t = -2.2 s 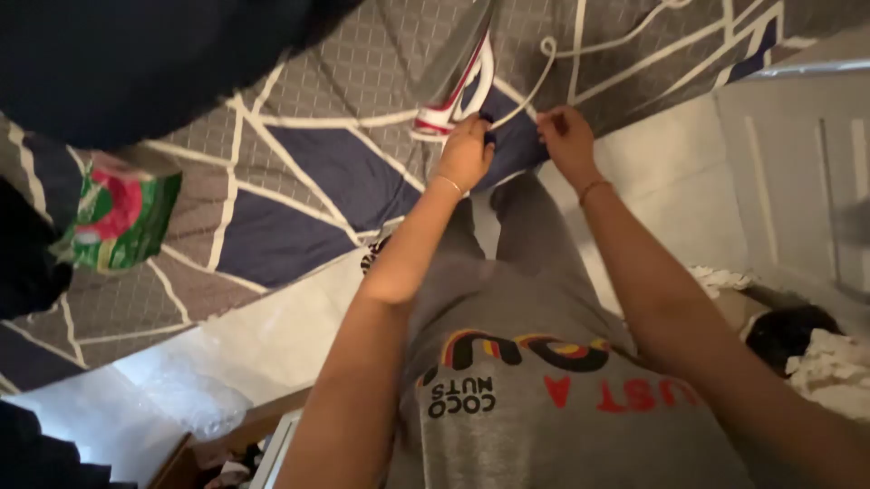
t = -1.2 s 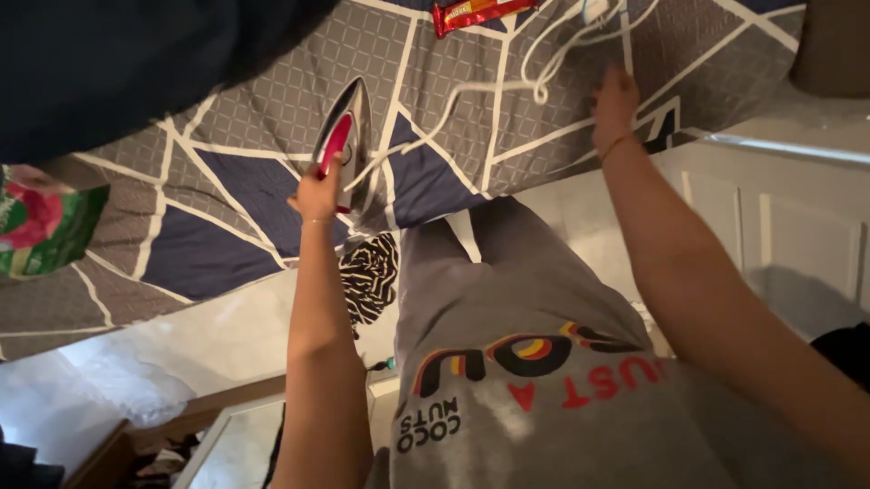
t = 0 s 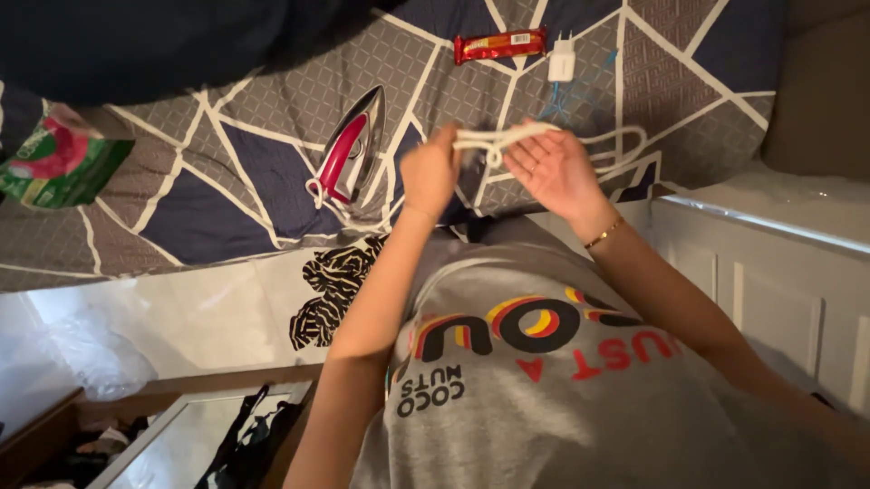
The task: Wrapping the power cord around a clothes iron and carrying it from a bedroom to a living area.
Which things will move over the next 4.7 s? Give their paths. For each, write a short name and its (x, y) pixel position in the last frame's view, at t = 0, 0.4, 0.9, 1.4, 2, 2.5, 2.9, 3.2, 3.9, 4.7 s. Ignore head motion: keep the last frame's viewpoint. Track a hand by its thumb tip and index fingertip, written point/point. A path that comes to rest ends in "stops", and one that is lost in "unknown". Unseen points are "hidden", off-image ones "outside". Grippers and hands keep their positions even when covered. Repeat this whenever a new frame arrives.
white iron power cord: (510, 140) (456, 118) (447, 156) (393, 157) (404, 70) (427, 120) (488, 124) (473, 131) (545, 97) (459, 119)
left hand: (468, 152)/(464, 141) (415, 140)/(418, 122) (428, 206)/(413, 188) (255, 171)/(334, 192) (238, 203)/(283, 194) (181, 180)/(213, 202) (298, 234)/(333, 240) (286, 241)/(322, 251) (294, 203)/(316, 222) (213, 151)/(249, 164)
right hand: (549, 130)/(524, 123) (511, 148)/(497, 144) (517, 153)/(503, 145) (386, 204)/(363, 139) (302, 144)/(283, 151) (324, 260)/(308, 233) (337, 273)/(355, 281) (321, 295)/(331, 313) unknown

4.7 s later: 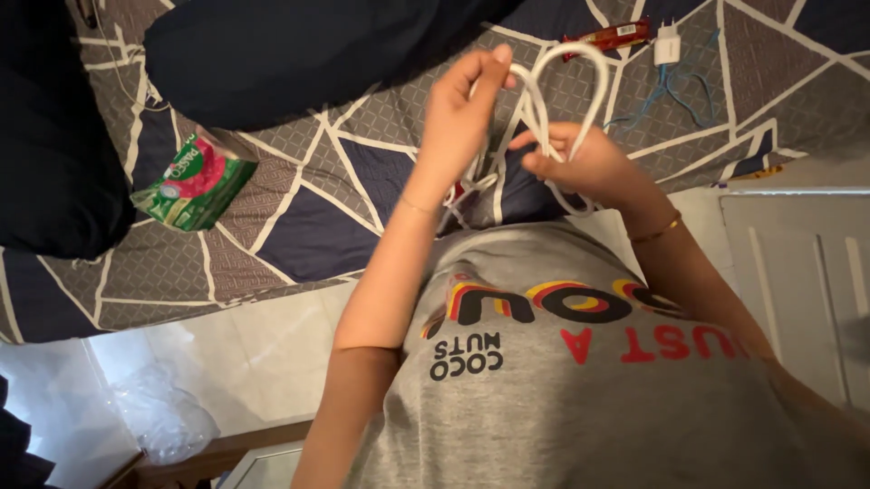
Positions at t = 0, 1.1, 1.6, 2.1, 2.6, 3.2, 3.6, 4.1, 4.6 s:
white iron power cord: (557, 115) (544, 86) (547, 82) (601, 65) (625, 79) (636, 41) (580, 82) (596, 58) (461, 52)
left hand: (504, 59)/(515, 82) (484, 56)/(510, 88) (512, 51)/(533, 33) (460, 53)/(462, 95) (412, 52)/(461, 90) (475, 143)/(462, 176) (426, 61)/(461, 85) (498, 103)/(514, 115) (232, 84)/(265, 86)
right hand: (529, 158)/(517, 148) (515, 120)/(516, 124) (500, 132)/(504, 125) (600, 40)/(586, 75) (637, 52)/(598, 97) (637, 10)/(629, 41) (544, 95)/(548, 103) outside/(617, 26) outside/(675, 35)

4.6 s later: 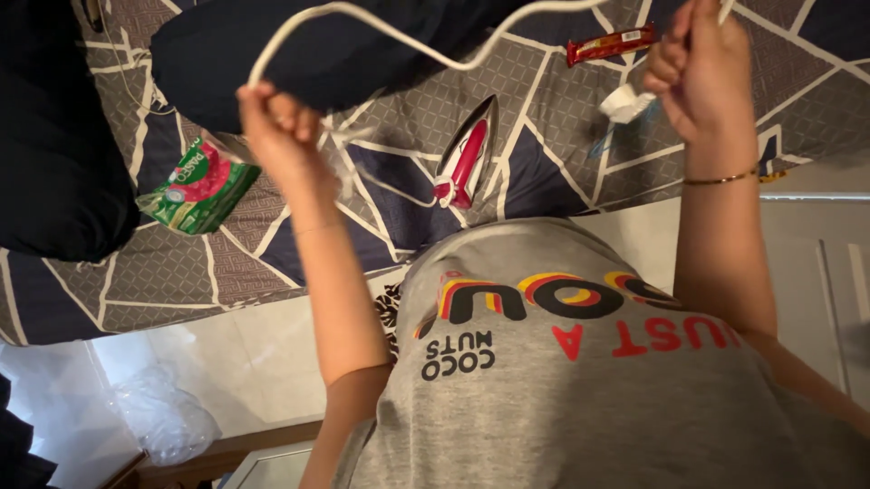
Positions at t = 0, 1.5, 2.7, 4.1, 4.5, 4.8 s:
white iron power cord: (469, 61) (567, 86) (575, 64) (577, 69) (561, 90) (587, 79)
left hand: (241, 91)/(273, 92) (558, 89)/(575, 100) unknown
right hand: outside/(682, 46) (703, 18)/(680, 66) (567, 40)/(548, 42) (533, 121)/(565, 22) (505, 127)/(507, 101) (599, 44)/(591, 45)

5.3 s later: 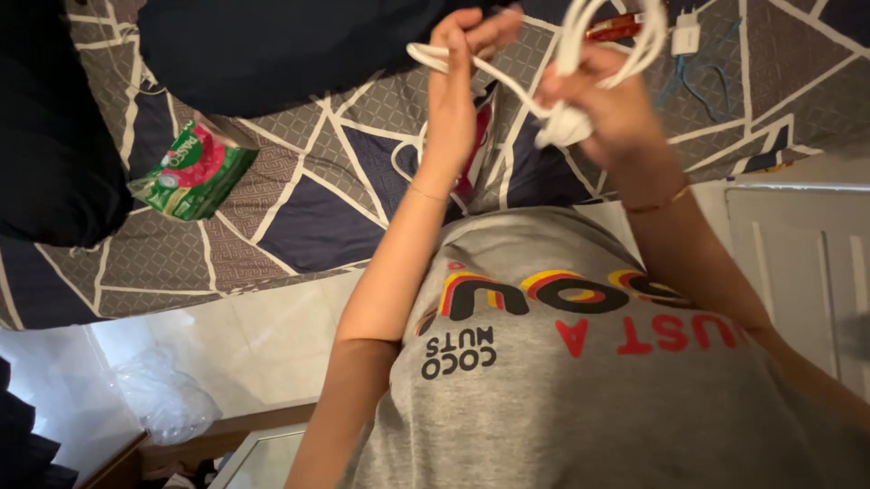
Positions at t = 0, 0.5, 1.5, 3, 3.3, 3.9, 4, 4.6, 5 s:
white iron power cord: (591, 61) (563, 79) (517, 85) (588, 85) (542, 103) (640, 80) (652, 74) outside (594, 168)
left hand: (449, 39)/(471, 4) (514, 48)/(547, 42) (510, 30)/(505, 50) (553, 100)/(511, 75) (496, 50)/(516, 37) (641, 8)/(652, 28) (648, 5)/(656, 13) (524, 152)/(521, 177) (530, 134)/(522, 164)
right hand: (557, 80)/(555, 78) (516, 110)/(527, 90) (480, 139)/(476, 81) (553, 125)/(550, 98) (522, 149)/(513, 96) (589, 122)/(594, 66) (599, 106)/(603, 51) outside (588, 196)/(556, 178)

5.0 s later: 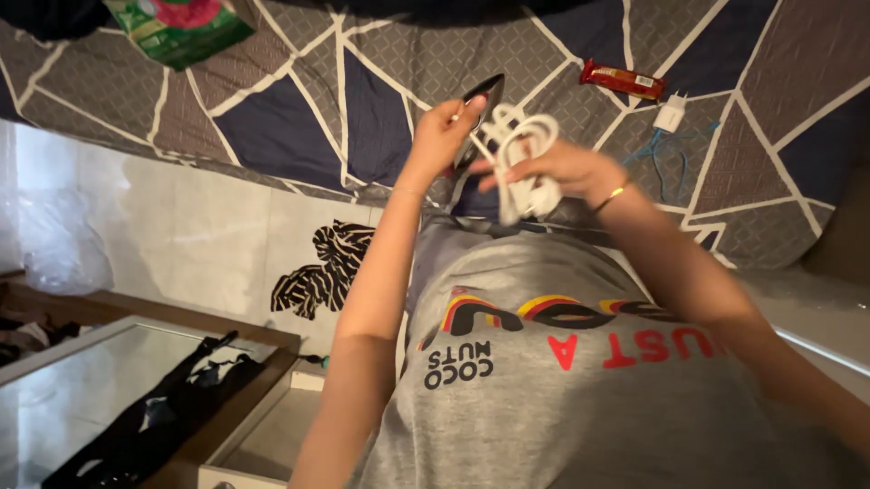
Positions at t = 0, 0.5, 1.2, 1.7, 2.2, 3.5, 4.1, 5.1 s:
pink and white clothes iron: (470, 115) (470, 115) (470, 115) (470, 115) (470, 115) (446, 130) (282, 204) outside
white iron power cord: (521, 160) (506, 160) (385, 165) (372, 145) (354, 128) (373, 171) (288, 221) outside
left hand: (480, 103)/(465, 132) (465, 113)/(466, 129) (339, 154)/(339, 148) (349, 139)/(354, 142) (339, 120)/(336, 121) (395, 174)/(400, 179) (311, 216)/(308, 202) outside
right hand: (504, 179)/(486, 155) (492, 191)/(489, 168) (381, 181)/(369, 162) (359, 157)/(355, 145) (338, 150)/(339, 138) (443, 127)/(447, 138) (296, 198)/(323, 217) outside

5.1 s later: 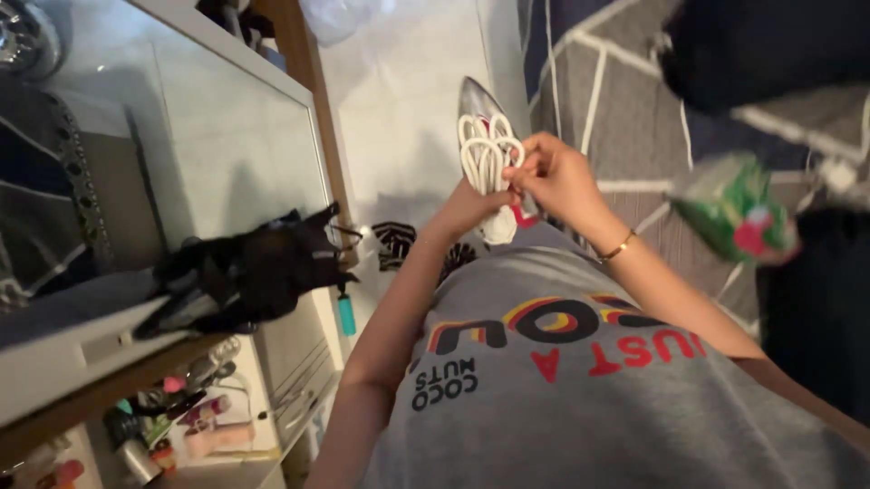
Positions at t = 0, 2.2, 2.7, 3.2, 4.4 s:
pink and white clothes iron: (492, 149) outside outside outside (527, 42)
white iron power cord: (489, 163) outside outside outside outside
left hand: (510, 195)/(513, 173) outside outside outside (559, 21)/(566, 31)

